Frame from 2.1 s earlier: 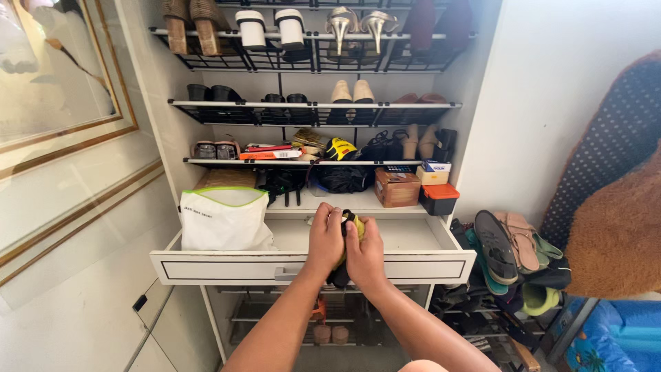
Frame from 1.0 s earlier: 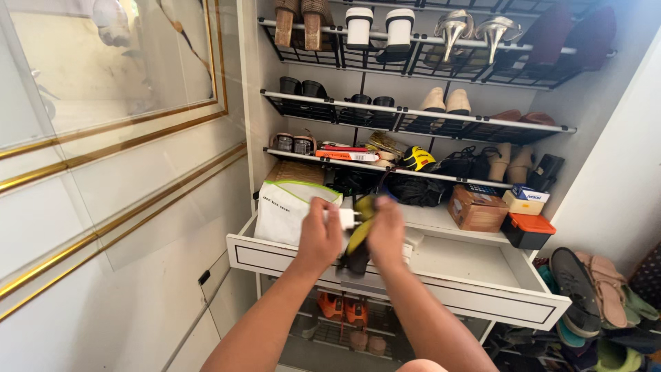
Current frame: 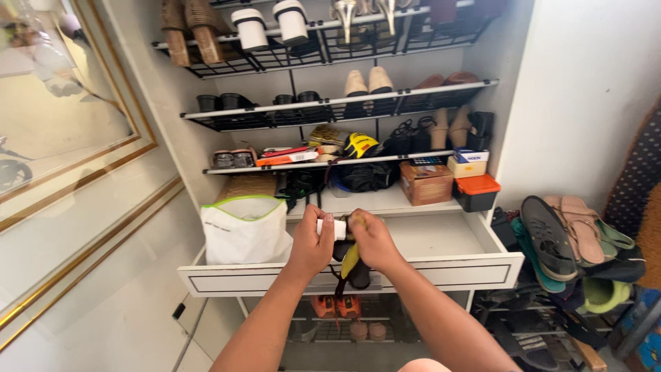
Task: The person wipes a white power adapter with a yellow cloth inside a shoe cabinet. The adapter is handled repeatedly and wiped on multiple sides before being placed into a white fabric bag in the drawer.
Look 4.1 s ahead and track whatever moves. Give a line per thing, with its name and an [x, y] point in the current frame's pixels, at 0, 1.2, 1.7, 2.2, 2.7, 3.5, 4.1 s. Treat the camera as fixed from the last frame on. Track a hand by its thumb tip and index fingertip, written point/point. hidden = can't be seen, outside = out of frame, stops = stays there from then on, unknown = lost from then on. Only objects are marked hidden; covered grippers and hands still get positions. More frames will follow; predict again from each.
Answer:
yellow and black cloth: [352, 256] [314, 229] [280, 228] [259, 189] [301, 201] [327, 197] [323, 207]
white power adapter: [334, 229] [277, 225] [258, 226] [273, 218] [286, 211] [308, 207] hidden
left hand: [331, 216]/[325, 221] [267, 215]/[269, 222] [246, 218]/[249, 224] [263, 211]/[273, 203] [293, 215]/[287, 206] [308, 211]/[310, 203] [314, 216]/[311, 212]
right hand: [350, 217]/[348, 227] [336, 197]/[326, 203] [290, 194]/[282, 199] [260, 206]/[263, 197] [292, 203]/[294, 199] [320, 202]/[326, 198] [318, 210]/[323, 205]

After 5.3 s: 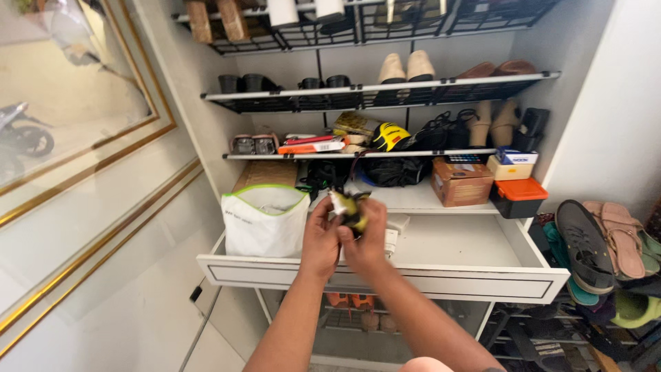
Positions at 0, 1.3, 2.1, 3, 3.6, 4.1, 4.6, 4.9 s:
yellow and black cloth: [352, 212] [371, 190] [374, 174] [441, 194] [411, 245] [421, 255] [453, 274] [459, 258]
white power adapter: [337, 204] [277, 195] hidden hidden hidden hidden hidden hidden
white power adapter: [390, 242] [390, 242] [390, 242] [398, 219] [393, 224] hidden hidden hidden
left hand: [343, 216]/[341, 198] [277, 177]/[281, 174] [364, 197]/[357, 195] [410, 227]/[398, 218] [383, 227]/[410, 219] [401, 256]/[423, 243] [419, 254]/[435, 247] [425, 242]/[437, 231]
right hand: [341, 222]/[362, 203] [365, 182]/[366, 184] [379, 181]/[371, 165] [433, 190]/[437, 179] [404, 253]/[408, 248] [420, 265]/[431, 272] [447, 289]/[454, 290] [457, 260]/[463, 266]

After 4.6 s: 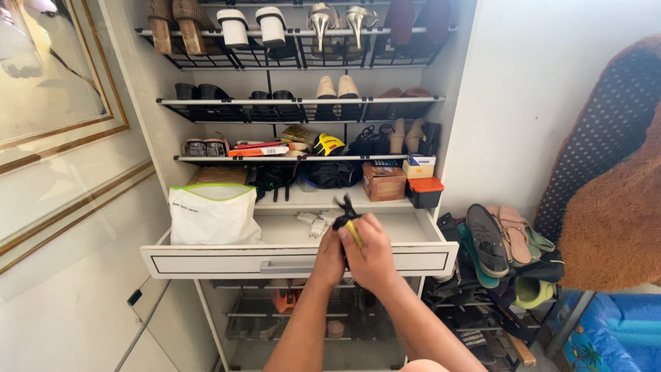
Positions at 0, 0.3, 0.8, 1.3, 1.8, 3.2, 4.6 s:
yellow and black cloth: [349, 222] [356, 215] [342, 209] [338, 202] [343, 205] [334, 164] [334, 178]
white power adapter: hidden hidden [329, 203] [325, 201] [328, 203] [328, 179] [324, 174]
left hand: [337, 224]/[353, 223] [340, 214]/[354, 210] [335, 210]/[331, 195] [333, 208]/[325, 192] [333, 211]/[327, 195] [335, 183]/[330, 165] [327, 176]/[330, 175]
right hand: [344, 232]/[350, 235] [354, 215]/[359, 221] [342, 199]/[345, 192] [333, 195]/[334, 198] [339, 196]/[337, 194] [331, 173]/[330, 162] [334, 169]/[335, 170]

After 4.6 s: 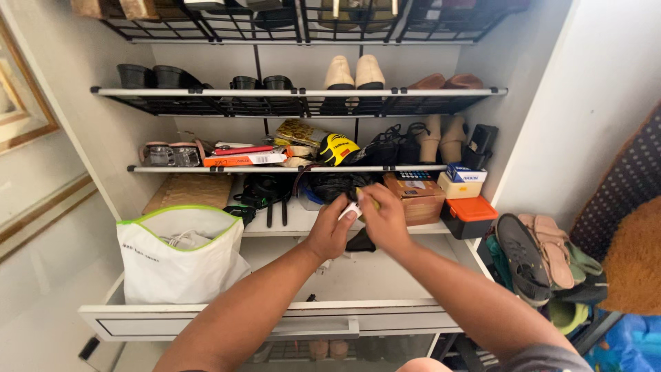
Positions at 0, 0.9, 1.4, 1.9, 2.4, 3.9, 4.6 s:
yellow and black cloth: [360, 210] [342, 199] [348, 213] [369, 207] [350, 193] stops
white power adapter: [350, 211] [343, 197] [339, 190] [341, 195] [345, 213] [341, 212] [336, 207]
left hand: [352, 209]/[355, 206] [346, 199]/[360, 198] [324, 186]/[350, 186] [327, 184]/[355, 186] [339, 196]/[350, 193] [333, 195]/[345, 199] [329, 195]/[340, 200]
right hand: [361, 196]/[361, 197] [340, 210]/[338, 195] [346, 227]/[348, 223] [367, 197]/[371, 188] [349, 202]/[354, 187] [353, 207]/[357, 208] [350, 208]/[352, 201]

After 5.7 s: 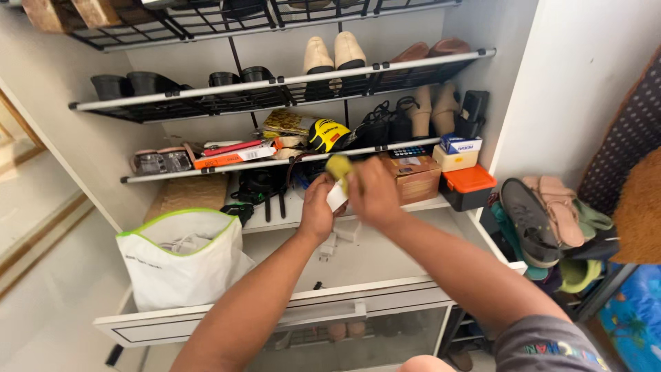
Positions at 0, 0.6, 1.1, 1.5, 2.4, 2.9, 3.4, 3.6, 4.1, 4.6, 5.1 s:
yellow and black cloth: [340, 169] [350, 193] [354, 203] [351, 199] [342, 196] [350, 192] [338, 188] [368, 170] [324, 188] [337, 191] [348, 191]
white power adapter: [337, 196] [328, 191] [330, 190] [329, 189] [327, 189] [334, 189] [318, 173] [338, 187] stops
left hand: [330, 181]/[338, 186] [319, 177]/[329, 183] [324, 182]/[329, 188] [322, 177]/[325, 187] [321, 173]/[324, 182] [330, 176]/[328, 186] [314, 162]/[331, 168] [322, 171]/[338, 172] [313, 174]/[346, 180] [328, 181]/[341, 191] [321, 175]/[339, 190]
right hand: [349, 175]/[352, 171] [345, 181]/[347, 180] [353, 186]/[346, 180] [346, 186]/[347, 181] [341, 185]/[347, 185] [353, 171]/[354, 182] [348, 199]/[350, 191] [361, 179]/[369, 164] [333, 205]/[332, 194] [344, 197]/[347, 196] [354, 176]/[353, 179]

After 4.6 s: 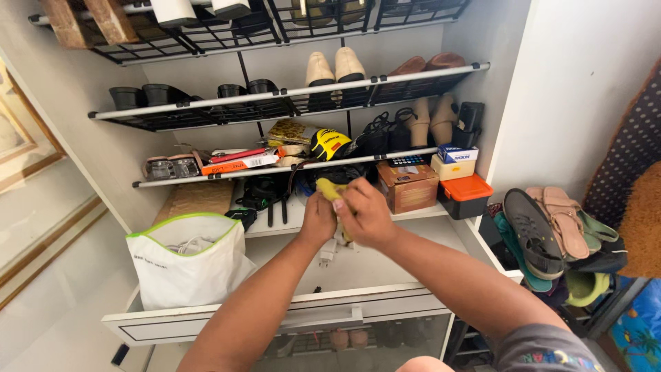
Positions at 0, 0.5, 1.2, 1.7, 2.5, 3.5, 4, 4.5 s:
yellow and black cloth: [333, 197] [343, 198] [353, 183] [307, 223] [271, 264] [208, 250] [232, 278] [198, 279]
white power adapter: [336, 197] [336, 198] [328, 192] [292, 203] [232, 260] [202, 257] [176, 292] hidden
left hand: [326, 189]/[339, 198] [320, 183]/[337, 197] [310, 172]/[336, 179] [264, 206]/[318, 193] [212, 258]/[233, 241] [188, 261]/[210, 253] [191, 279]/[188, 262] [221, 285]/[216, 255]
right hand: [339, 203]/[342, 202] [348, 183]/[348, 186] [355, 180]/[360, 163] [309, 232]/[311, 230] [262, 260]/[271, 256] [215, 255]/[218, 240] [218, 256]/[224, 263] [203, 286]/[208, 277]

